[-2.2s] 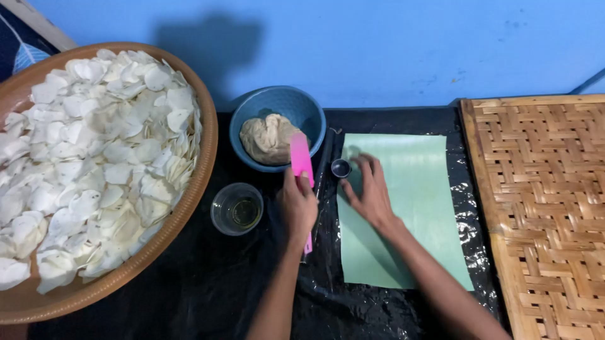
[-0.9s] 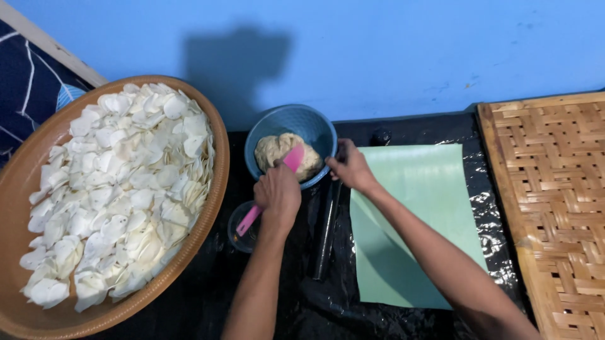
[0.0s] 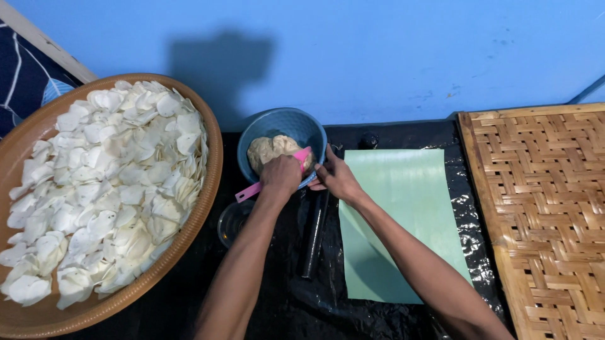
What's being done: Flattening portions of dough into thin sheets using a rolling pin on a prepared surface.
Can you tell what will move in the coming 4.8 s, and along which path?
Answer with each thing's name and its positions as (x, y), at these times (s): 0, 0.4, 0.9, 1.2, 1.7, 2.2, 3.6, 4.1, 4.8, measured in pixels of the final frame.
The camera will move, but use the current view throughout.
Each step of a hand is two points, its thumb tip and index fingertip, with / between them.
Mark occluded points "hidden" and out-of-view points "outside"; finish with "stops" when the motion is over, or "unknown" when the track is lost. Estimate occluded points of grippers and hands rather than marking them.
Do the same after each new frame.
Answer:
pink spatula: (282, 171) (280, 173) (296, 192) (338, 245) (349, 271) (348, 274) (291, 170) stops
black rolling pin: (318, 212) (318, 212) (318, 212) (318, 212) (318, 212) (318, 212) (318, 212) (385, 226) (383, 226)
small portion of dough: (306, 161) (308, 160) (319, 168) (363, 228) (373, 245) (371, 243) (377, 250) stops
left hand: (295, 164)/(291, 171) (296, 166)/(292, 170) (299, 176)/(299, 183) (339, 247)/(337, 252) (351, 279)/(351, 253) (355, 283)/(356, 261) (333, 244)/(310, 226) (345, 261)/(349, 234) (368, 241)/(349, 216)
right hand: (317, 167)/(327, 143) (318, 164)/(331, 142) (350, 190)/(351, 170) (373, 208)/(377, 179) (373, 199)/(375, 173) (381, 201)/(382, 187) (389, 235)/(378, 211) (427, 231)/(428, 218) (402, 228)/(400, 205)

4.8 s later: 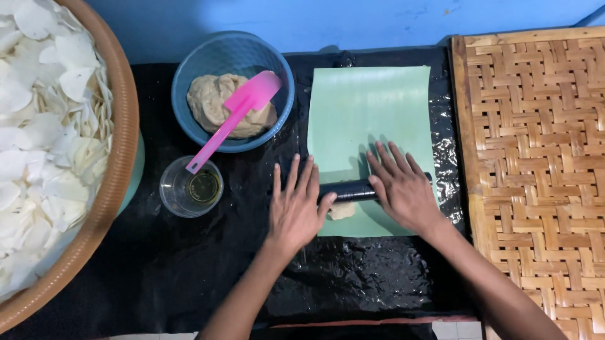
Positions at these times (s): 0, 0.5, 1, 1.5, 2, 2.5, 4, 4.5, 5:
black rolling pin: (352, 191) (343, 164) (343, 207) (350, 225) (350, 214) (349, 193) (359, 215) (359, 217) (365, 224)
small portion of dough: (341, 205) (336, 187) (334, 197) (337, 193) (337, 200) stops
left hand: (333, 195)/(313, 166) (320, 178)/(319, 146) (322, 221)/(318, 193) (314, 246)/(323, 225) (317, 225)/(321, 202) (329, 186)/(311, 161) (335, 218)/(314, 190) (334, 221)/(311, 189) (320, 234)/(324, 211)
right hand: (371, 179)/(370, 152) (379, 110)/(383, 99) (365, 189)/(371, 167) (371, 233)/(380, 204) (373, 221)/(376, 193) (368, 179)/(368, 150) (366, 203)/(368, 173) (368, 207)/(380, 172) (368, 233)/(380, 199)

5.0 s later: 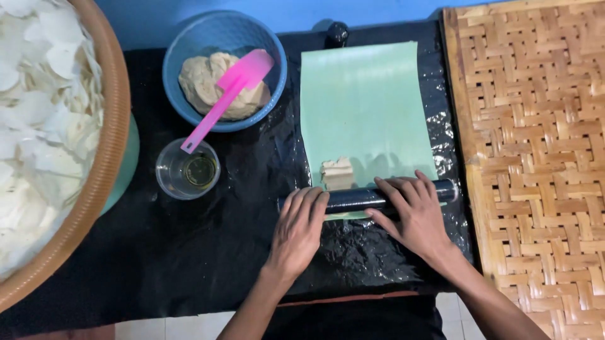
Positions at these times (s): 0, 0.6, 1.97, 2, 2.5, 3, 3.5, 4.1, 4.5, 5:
black rolling pin: (367, 199) (359, 172) (358, 165) (358, 164) (359, 179) (356, 165) (356, 173) (356, 157) (355, 142) (353, 144)
left hand: (321, 215)/(324, 192) (327, 159)/(305, 131) (325, 180)/(312, 149) (326, 177)/(310, 146) (318, 203)/(312, 177) (322, 155)/(304, 130) (327, 184)/(312, 155) (325, 162)/(308, 136) (323, 114)/(302, 81) (324, 164)/(323, 135)
right hand: (369, 213)/(381, 178) (365, 148)/(366, 118) (359, 166)/(361, 133) (359, 162)/(361, 130) (364, 192)/(370, 160) (358, 139)/(353, 112) (359, 151)/(367, 120) (357, 149)/(359, 119) (350, 100)/(354, 70) (368, 103)/(367, 93)

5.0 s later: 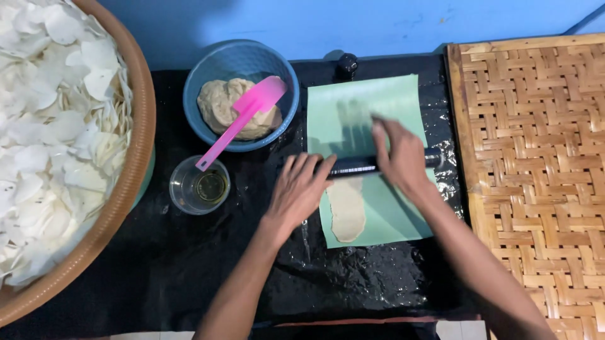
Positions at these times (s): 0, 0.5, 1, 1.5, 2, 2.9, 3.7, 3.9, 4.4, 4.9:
black rolling pin: (360, 165) (361, 188) (357, 164) (353, 183) (357, 155) (368, 203) (360, 211) (359, 217) (361, 219) (358, 236)
small portion of dough: (346, 203) (341, 196) (342, 197) (339, 202) (343, 199) (341, 205) (338, 201) (337, 196) (344, 188) (341, 188)
light green plastic sheet: (371, 161) (371, 161) (371, 161) (371, 161) (370, 162) (373, 174) (371, 168) (367, 163) (376, 158) (373, 156)
left hand: (331, 183)/(331, 155) (335, 202)/(322, 171) (334, 147)/(311, 112) (327, 194)/(313, 164) (335, 127)/(311, 98) (334, 222)/(330, 195) (333, 192)/(316, 160) (337, 213)/(317, 181) (331, 234)/(327, 202) (326, 253)/(327, 227)
right hand: (376, 127)/(375, 117) (370, 191)/(371, 162) (358, 142)/(364, 112) (359, 197)/(362, 171) (352, 133)/(360, 100) (367, 206)/(378, 179) (361, 192)/(368, 161) (360, 214)/(372, 181) (359, 242)/(370, 197) (369, 250)/(369, 225)

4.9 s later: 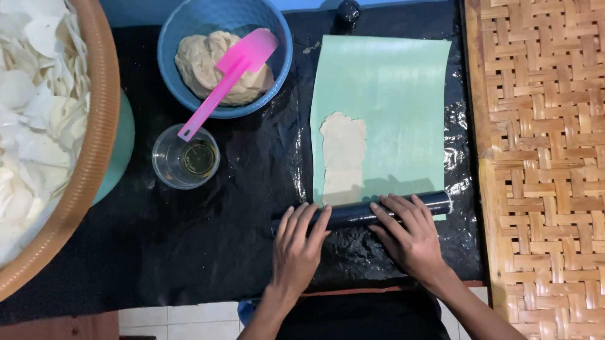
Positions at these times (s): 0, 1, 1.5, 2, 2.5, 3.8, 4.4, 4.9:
black rolling pin: (361, 214) (367, 222) (371, 209) (369, 190) (369, 193) (370, 152) (372, 169) (371, 136)
left hand: (328, 232)/(329, 206) (325, 240)/(324, 219) (333, 229)/(328, 204) (337, 179)/(316, 144) (333, 202)/(321, 174) (335, 128)/(320, 93) (326, 182)/(323, 159) (329, 119)/(317, 89)
right hand: (373, 228)/(374, 203) (378, 235)/(383, 215) (382, 222)/(381, 198) (372, 180)/(380, 146) (372, 202)/(377, 173) (366, 135)/(376, 101) (368, 180)/(380, 148) (363, 123)/(370, 92)

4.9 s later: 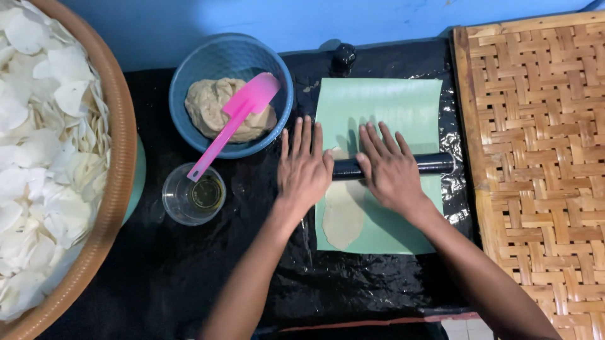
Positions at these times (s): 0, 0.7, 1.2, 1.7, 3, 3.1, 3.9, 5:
pink spatula: (236, 119) (236, 119) (236, 119) (236, 119) (236, 119) (236, 122) (226, 156) (243, 140)
black rolling pin: (369, 167) (374, 185) (368, 148) (371, 170) (369, 148) (372, 147) (370, 155) (370, 155)
small portion of dough: (343, 198) (343, 198) (342, 199) (345, 224) stops
light green plastic sheet: (379, 164) (379, 164) (379, 164) (381, 187) (383, 192) stops
left hand: (328, 153)/(315, 125) (334, 197)/(329, 167) (338, 129)/(324, 99) (328, 195)/(331, 164) (300, 128)/(286, 107) (243, 126)/(226, 107) (221, 158)/(221, 152) (246, 135)/(247, 138)
right hand: (360, 157)/(365, 127) (369, 196)/(377, 165) (340, 129)/(372, 74) (358, 140)/(376, 108) (370, 112)/(379, 89) (369, 107)/(376, 94) (280, 125)/(290, 98) (285, 128)/(300, 98)

